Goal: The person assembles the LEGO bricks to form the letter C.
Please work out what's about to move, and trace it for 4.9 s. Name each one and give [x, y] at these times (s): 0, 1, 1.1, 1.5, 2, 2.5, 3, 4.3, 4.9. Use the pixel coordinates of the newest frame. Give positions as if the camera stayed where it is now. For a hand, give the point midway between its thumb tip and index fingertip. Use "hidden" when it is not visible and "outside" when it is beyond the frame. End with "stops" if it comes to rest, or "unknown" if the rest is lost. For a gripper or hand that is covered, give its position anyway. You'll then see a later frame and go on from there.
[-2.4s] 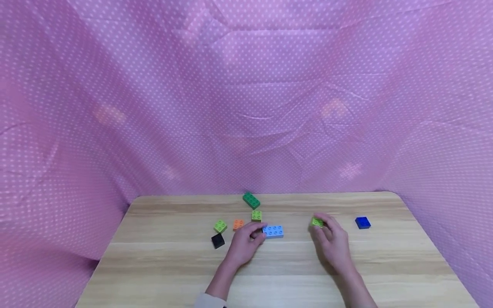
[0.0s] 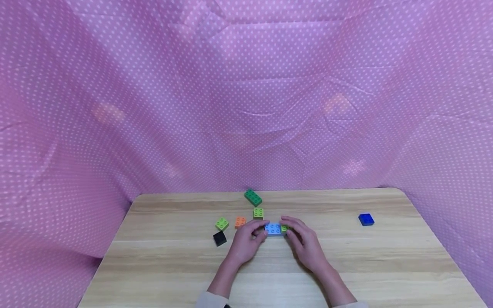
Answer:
left hand: [265, 226] [265, 226] [265, 226] [265, 226] [265, 226] [263, 227] [228, 228] [218, 237] [218, 233]

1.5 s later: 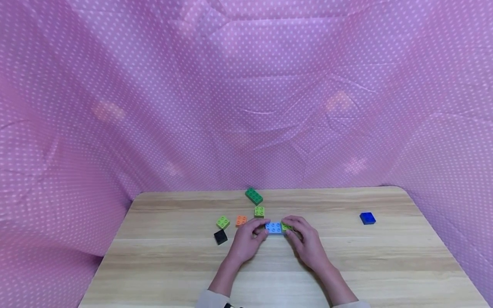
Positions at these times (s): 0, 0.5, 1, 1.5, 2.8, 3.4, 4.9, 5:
black square LEGO brick: [220, 237] [220, 237] [220, 237] [220, 237] [220, 236] [221, 233] [260, 228] [261, 228]
left hand: [266, 225] [266, 225] [264, 226] [228, 227] [219, 236] [219, 231] [257, 228] [258, 228]

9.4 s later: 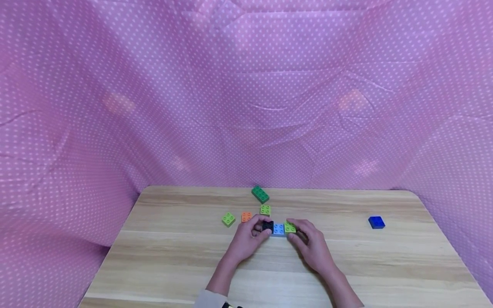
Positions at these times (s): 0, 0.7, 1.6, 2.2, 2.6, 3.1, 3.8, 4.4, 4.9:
lime green square LEGO brick: [228, 219] [228, 219] [227, 216] [228, 217] [228, 217] [230, 215] [239, 214] [252, 220] [265, 223]
left hand: [268, 224] [257, 224] [229, 215] [227, 217] [227, 217] [228, 215] [237, 214] [251, 220] [263, 223]

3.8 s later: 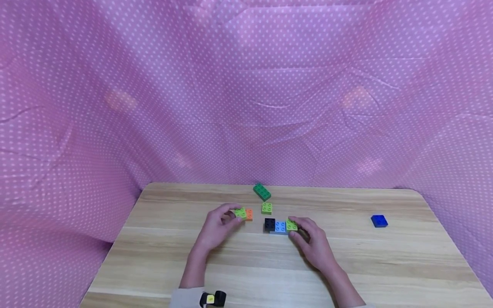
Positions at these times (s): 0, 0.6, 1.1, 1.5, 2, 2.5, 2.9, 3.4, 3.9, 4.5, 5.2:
lime green square LEGO brick: [240, 213] [254, 219] [267, 223] stops
left hand: [239, 213] [253, 219] [265, 222] [266, 222] [267, 221] [267, 223] [267, 223] [268, 224] [268, 223] [263, 220] [244, 212]

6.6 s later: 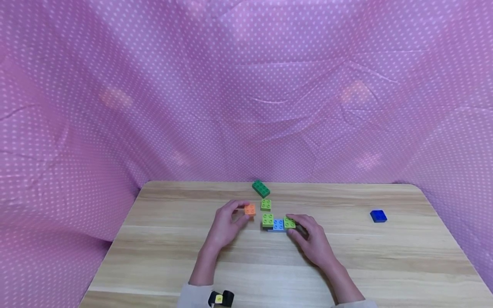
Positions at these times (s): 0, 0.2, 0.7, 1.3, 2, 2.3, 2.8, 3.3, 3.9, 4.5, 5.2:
black square LEGO brick: [268, 228] [268, 228] [268, 228] [268, 228] [268, 228] [268, 228] [268, 228] [268, 228] [272, 228] [278, 230] [278, 229]
lime green square LEGO brick: [268, 220] [268, 220] [268, 220] [268, 220] [268, 220] [268, 220] [268, 220] [268, 220] [271, 224] [279, 226] [278, 226]
orange square LEGO brick: [250, 210] [253, 209] [262, 213] [267, 217] [268, 215] [268, 215] [268, 216] [268, 216] [270, 216] [278, 218] [278, 217]
left hand: [246, 209] [250, 209] [259, 213] [263, 217] [265, 216] [265, 216] [265, 217] [266, 217] [268, 216] [275, 217] [263, 208]

